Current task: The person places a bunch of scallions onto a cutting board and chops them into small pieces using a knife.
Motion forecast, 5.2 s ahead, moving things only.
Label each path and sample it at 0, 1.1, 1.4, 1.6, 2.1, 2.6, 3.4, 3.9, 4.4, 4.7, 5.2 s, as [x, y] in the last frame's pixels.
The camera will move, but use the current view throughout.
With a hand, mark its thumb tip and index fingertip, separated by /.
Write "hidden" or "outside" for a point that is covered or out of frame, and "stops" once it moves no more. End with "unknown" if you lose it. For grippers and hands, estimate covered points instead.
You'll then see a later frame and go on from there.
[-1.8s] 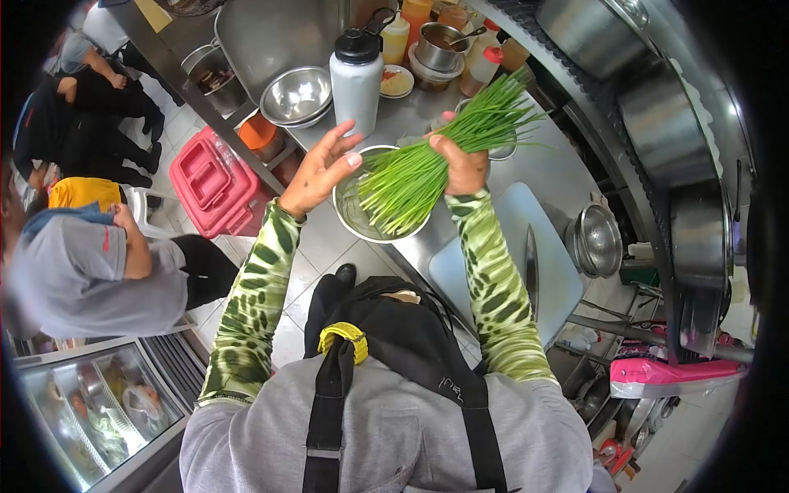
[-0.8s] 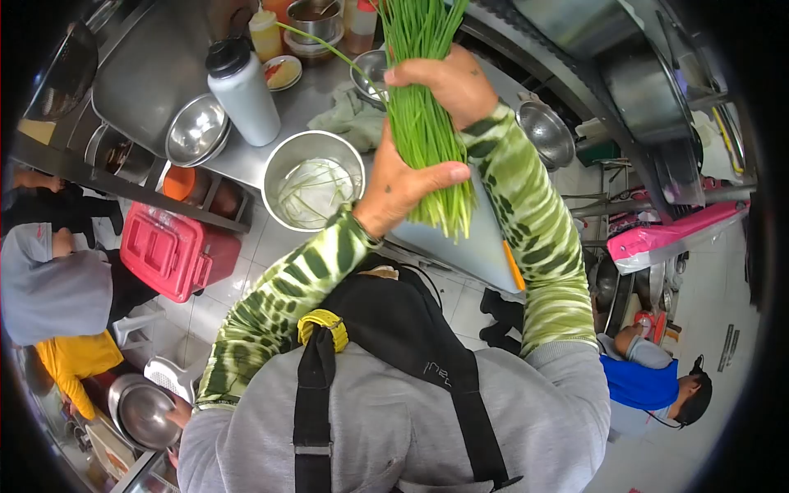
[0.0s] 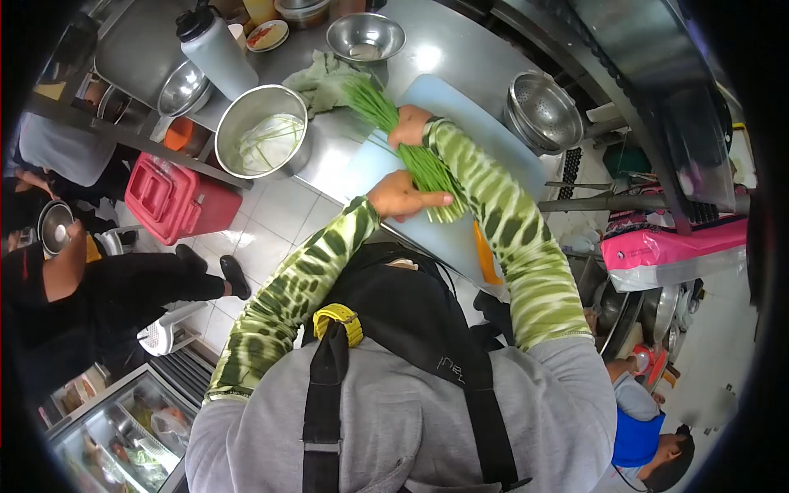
bunch of green scallions: [411, 150] [402, 151] [408, 147] [409, 146] [404, 148] [408, 159] [408, 159] [408, 159] [409, 157] [398, 146] [389, 150]
chef's knife with orange handle: [481, 240] [481, 240] [463, 205] [469, 193] [479, 206] [484, 207] [496, 217] [503, 210] [503, 225] [506, 222] [498, 214]
left hand: [449, 204]/[432, 204] [415, 198]/[464, 167] [421, 192]/[479, 149] [419, 186]/[469, 139] [415, 193]/[459, 148] [462, 133]/[463, 125] [431, 120]/[433, 122] [466, 141]/[463, 133] [460, 181]/[478, 135] [398, 224]/[457, 173] [411, 215]/[448, 172]
right hand: [392, 146]/[396, 137] [473, 157]/[488, 137] [469, 243]/[493, 222] [478, 239]/[500, 222] [487, 259]/[504, 243] [491, 255]/[508, 239] [497, 273]/[516, 260] [502, 269]/[525, 260] [511, 286]/[515, 264] [515, 289]/[512, 266] [501, 298]/[502, 269]

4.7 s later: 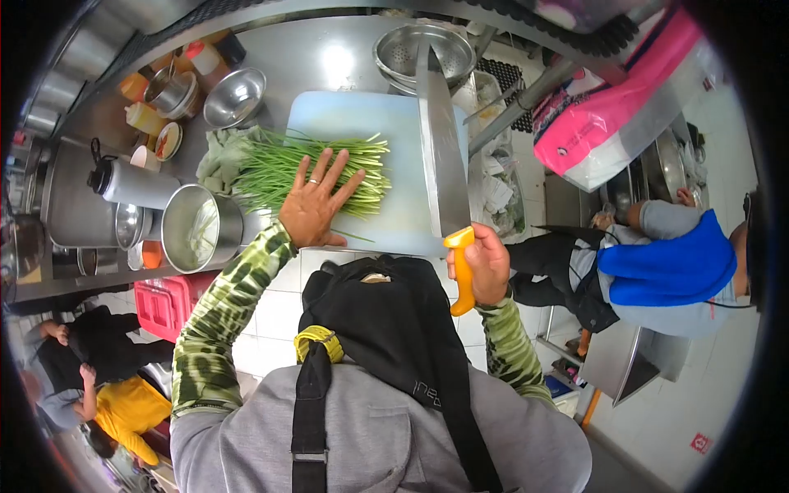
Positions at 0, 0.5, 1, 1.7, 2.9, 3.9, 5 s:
chef's knife with orange handle: [445, 182] [415, 187] [341, 195] [427, 161] [382, 180] [435, 228] [366, 308]
left hand: [342, 241]/[363, 169] [344, 228]/[346, 175] [292, 270]/[290, 266] [166, 218]/[157, 219] [168, 255]/[157, 248] [226, 239]/[230, 216] [215, 268]/[223, 237]
right hand: [469, 248]/[459, 225] [446, 268]/[439, 236] [386, 262]/[379, 230] [443, 209]/[452, 185] [370, 231]/[372, 219] [438, 294]/[442, 293] [372, 364]/[361, 353]

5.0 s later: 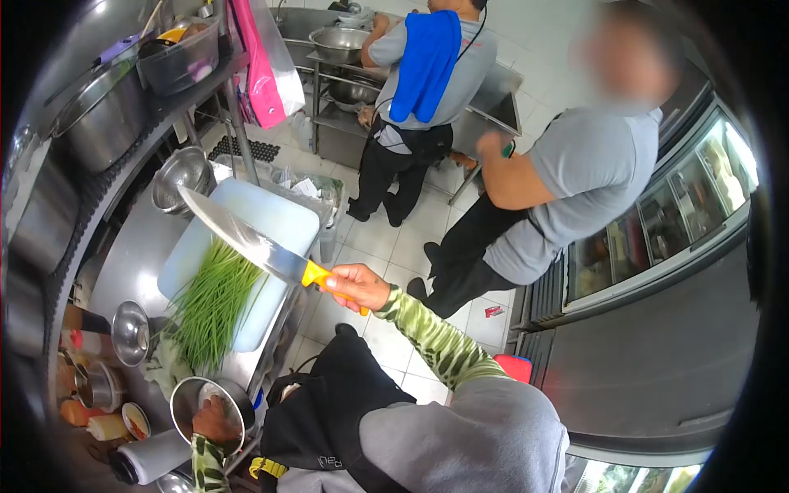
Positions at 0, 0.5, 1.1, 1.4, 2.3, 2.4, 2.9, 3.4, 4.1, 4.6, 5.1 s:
chef's knife with orange handle: [271, 256] [269, 267] [265, 261] [262, 258] [267, 244] [267, 240] [257, 220] [264, 220] stops
left hand: [238, 427]/[214, 402] [233, 424]/[213, 408] [218, 419]/[214, 415] [213, 418]/[210, 414] [189, 422]/[182, 418] [188, 423]/[180, 419] [175, 339]/[166, 334] [209, 276]/[204, 273] [188, 317]/[186, 313] [201, 270]/[209, 276] [204, 258]/[197, 258]
right hand: [327, 279]/[324, 294] [332, 290]/[328, 305] [336, 293]/[325, 311] [334, 292]/[322, 309] [322, 275]/[313, 292] [319, 268]/[311, 285] [294, 242]/[292, 224] [219, 284]/[206, 272] [197, 295]/[196, 295] [226, 274]/[228, 281] [226, 292]/[226, 296]

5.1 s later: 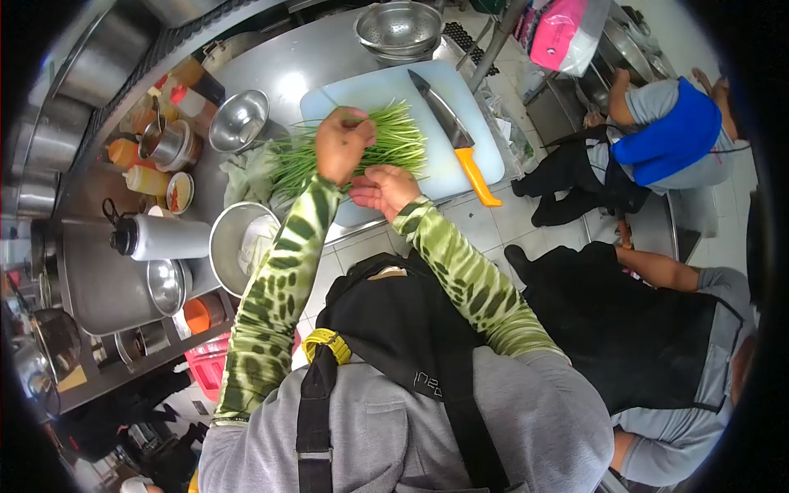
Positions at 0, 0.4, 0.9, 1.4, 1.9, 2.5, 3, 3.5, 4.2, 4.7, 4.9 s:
deep metal pot with white lining: [245, 248] [245, 248] [254, 254] [234, 252] [227, 253] [221, 242] stops
left hand: [374, 123]/[366, 116] [362, 138]/[350, 118] [234, 281]/[232, 270] [227, 284]/[202, 270] [226, 286]/[204, 268] [234, 256]/[234, 247] [240, 253]/[238, 246] [226, 222]/[236, 221] [253, 241]/[255, 229] [240, 226]/[243, 222] [241, 231]/[243, 228]
right hand: [367, 167]/[361, 169] [379, 159]/[377, 155] [306, 203]/[304, 192] [229, 266]/[229, 261] [235, 247]/[237, 243] [239, 217]/[239, 227] [250, 203]/[242, 224] [238, 209]/[240, 216] [254, 266]/[252, 244] [259, 262]/[258, 242] [252, 264]/[252, 244]

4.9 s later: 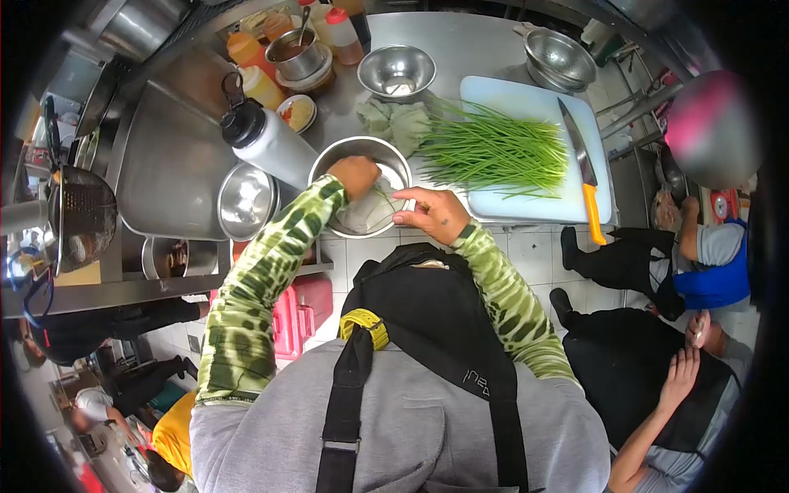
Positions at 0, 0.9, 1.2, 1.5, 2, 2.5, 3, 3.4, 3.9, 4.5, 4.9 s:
bunch of green scallions: [496, 150] [496, 150] [496, 150] [496, 150] [507, 159] [484, 158] [493, 155] [481, 160] [466, 152] [477, 150] [478, 146]
chef's knife with orange handle: [586, 170] [586, 170] [586, 170] [586, 170] [586, 170] [586, 170] [586, 170] [586, 170] [586, 170] [572, 157] [570, 158]
left hand: [367, 180]/[368, 178] [485, 191]/[483, 186] [529, 149]/[527, 146] [550, 131]/[548, 129] [565, 157]/[547, 109] [531, 182]/[540, 130] [543, 139]/[527, 97] [529, 127]/[525, 125] [529, 175]/[529, 116] stops
right hand: [395, 220]/[396, 199] [451, 188]/[476, 147] [510, 196]/[526, 166] [576, 202]/[584, 184] [566, 206]/[584, 160] [544, 181]/[548, 128] [540, 171]/[539, 124] [536, 173]/[538, 125] [532, 175]/[524, 135] [572, 199]/[585, 179] [582, 194]/[581, 181]

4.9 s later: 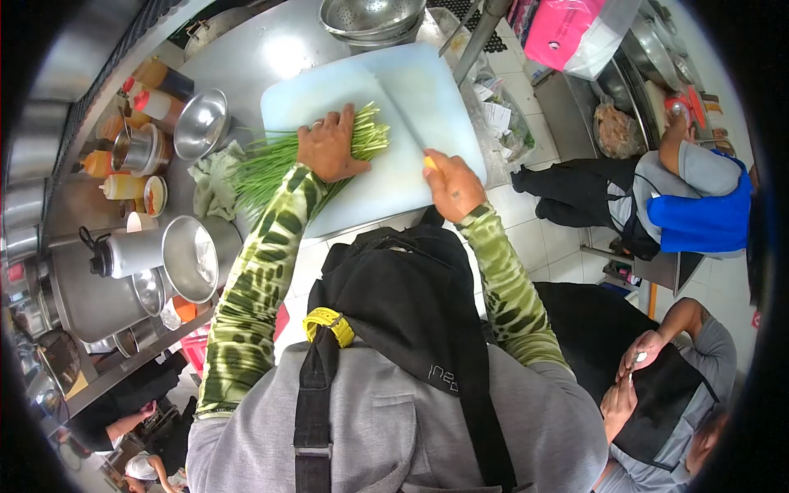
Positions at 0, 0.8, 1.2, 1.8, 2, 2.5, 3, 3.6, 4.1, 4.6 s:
left hand: [364, 166]/[347, 103] [365, 168]/[345, 103] [366, 169]/[345, 99] [361, 108]/[359, 103] [365, 112]/[365, 105] [366, 109]/[370, 97] [367, 109]/[369, 99] stops
right hand: [428, 171]/[429, 151] [425, 174]/[424, 157] [431, 163]/[430, 146] [428, 167]/[432, 154] [425, 172]/[434, 163] stops

